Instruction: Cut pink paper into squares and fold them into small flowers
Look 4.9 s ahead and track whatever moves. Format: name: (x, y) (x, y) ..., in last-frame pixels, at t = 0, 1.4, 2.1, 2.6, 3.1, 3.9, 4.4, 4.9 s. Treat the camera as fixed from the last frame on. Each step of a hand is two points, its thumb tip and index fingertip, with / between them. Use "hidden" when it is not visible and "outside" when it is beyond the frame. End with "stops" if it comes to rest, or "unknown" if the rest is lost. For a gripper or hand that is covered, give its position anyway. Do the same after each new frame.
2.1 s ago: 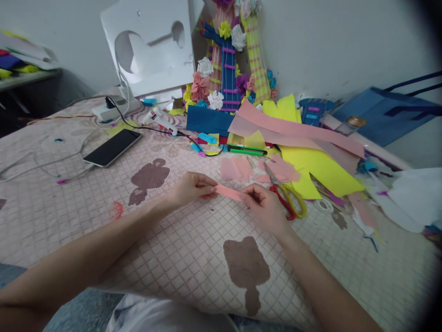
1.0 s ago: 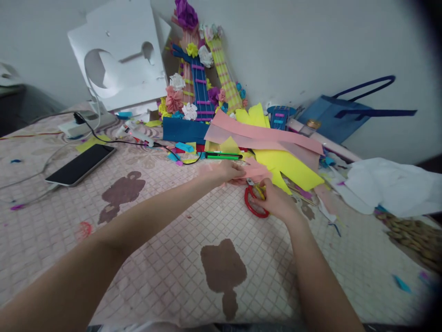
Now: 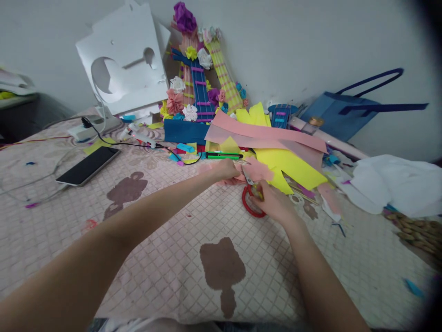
pink paper square: hidden (201, 194) (199, 205) stops
left hand: (238, 175)/(237, 176) (200, 216)/(208, 210) (193, 226)/(196, 218) (186, 219)/(188, 221) (194, 214)/(195, 214) (192, 216)/(196, 218) (194, 214)/(197, 211) (198, 217)/(197, 212)
right hand: (254, 197)/(259, 192) (215, 209)/(211, 212) (215, 217)/(212, 220) (214, 219)/(210, 222) (210, 215)/(210, 218) (208, 220)/(209, 222) (206, 217)/(208, 219) (207, 216)/(207, 218)

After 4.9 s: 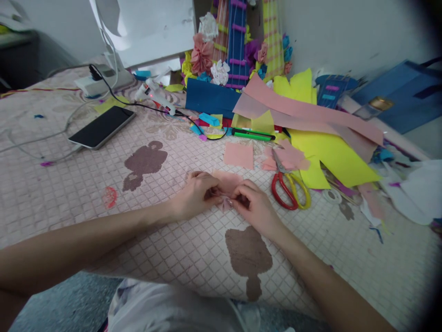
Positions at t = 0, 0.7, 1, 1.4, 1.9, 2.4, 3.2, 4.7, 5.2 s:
left hand: (223, 199)/(222, 195) (220, 199)/(223, 194) (219, 198)/(222, 193) (219, 198)/(220, 199) (222, 207)/(222, 202) (218, 207)/(224, 197) (219, 199)/(219, 202) stops

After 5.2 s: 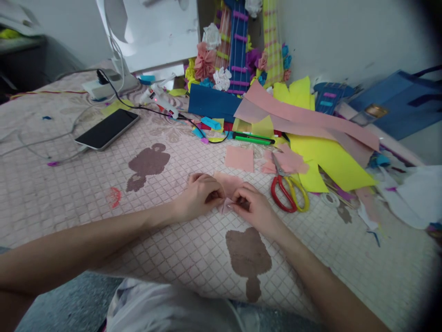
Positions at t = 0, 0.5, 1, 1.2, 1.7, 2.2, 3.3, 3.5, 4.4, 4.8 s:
left hand: (220, 199)/(220, 201) (220, 201)/(219, 204) (219, 200)/(220, 202) (220, 200)/(221, 202) (220, 201)/(223, 193) (221, 201)/(223, 194) (220, 199)/(217, 195) (210, 185)/(213, 183) (222, 209)/(228, 208) (226, 209)/(230, 205)
right hand: (231, 204)/(235, 206) (239, 214)/(238, 215) (233, 203)/(234, 206) (232, 203)/(234, 205) (233, 203)/(233, 205) (233, 203)/(232, 202) (219, 212)/(229, 204) (219, 213)/(229, 204) (246, 195)/(245, 193) (227, 207)/(236, 199)

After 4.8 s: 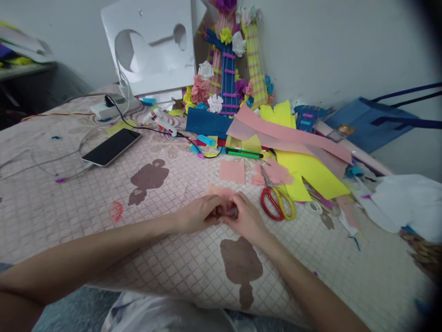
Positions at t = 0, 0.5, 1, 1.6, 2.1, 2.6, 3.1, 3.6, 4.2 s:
pink paper square: (222, 197) (220, 201) (219, 202) (223, 196) (222, 196) (220, 195) (209, 209) (207, 211) (216, 204)
left hand: (221, 219)/(224, 215) (201, 196)/(205, 191) (202, 192)/(203, 188) (210, 195)/(207, 194) (215, 186)/(216, 183) (220, 192)/(224, 188) (214, 188)/(222, 180) (194, 199)/(198, 198) (204, 217)/(209, 218)
right hand: (222, 218)/(229, 210) (225, 217)/(230, 209) (221, 191)/(219, 185) (229, 191)/(231, 187) (237, 225)/(223, 219) (239, 201)/(238, 185) (236, 208)/(225, 198) (218, 235)/(211, 232) (233, 220)/(230, 218)

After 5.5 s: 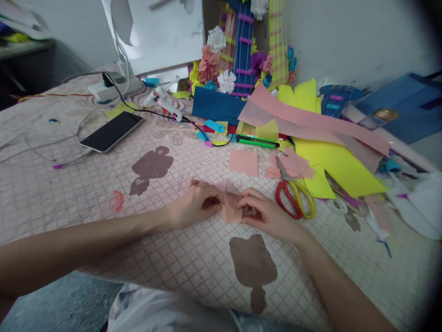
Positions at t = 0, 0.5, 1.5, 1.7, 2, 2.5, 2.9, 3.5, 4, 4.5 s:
left hand: (218, 205)/(221, 208) (218, 205)/(221, 206) (217, 207)/(226, 199) (218, 207)/(221, 203) (220, 207)/(223, 212) (223, 224)/(223, 207) (222, 214)/(226, 202) (216, 214)/(216, 215) (218, 209)/(218, 210) (221, 207)/(219, 208)
right hand: (243, 217)/(237, 213) (242, 210)/(239, 214) (234, 208)/(233, 209) (234, 208)/(233, 209) (236, 208)/(232, 208) (231, 219)/(230, 211) (234, 211)/(231, 201) (243, 215)/(241, 217) (239, 214)/(238, 213) (236, 210)/(236, 211)

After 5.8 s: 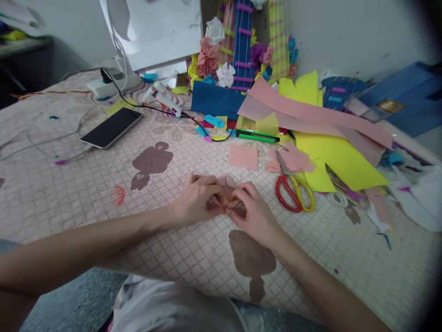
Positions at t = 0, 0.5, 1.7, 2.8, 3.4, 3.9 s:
pink paper square: (227, 194) (225, 193) (227, 194) (219, 197) (218, 195) (217, 193)
left hand: (223, 210)/(220, 204) (220, 204)/(220, 197) (223, 206)/(230, 201) (207, 192)/(215, 189) (205, 202)/(208, 203) (206, 204)/(205, 203)

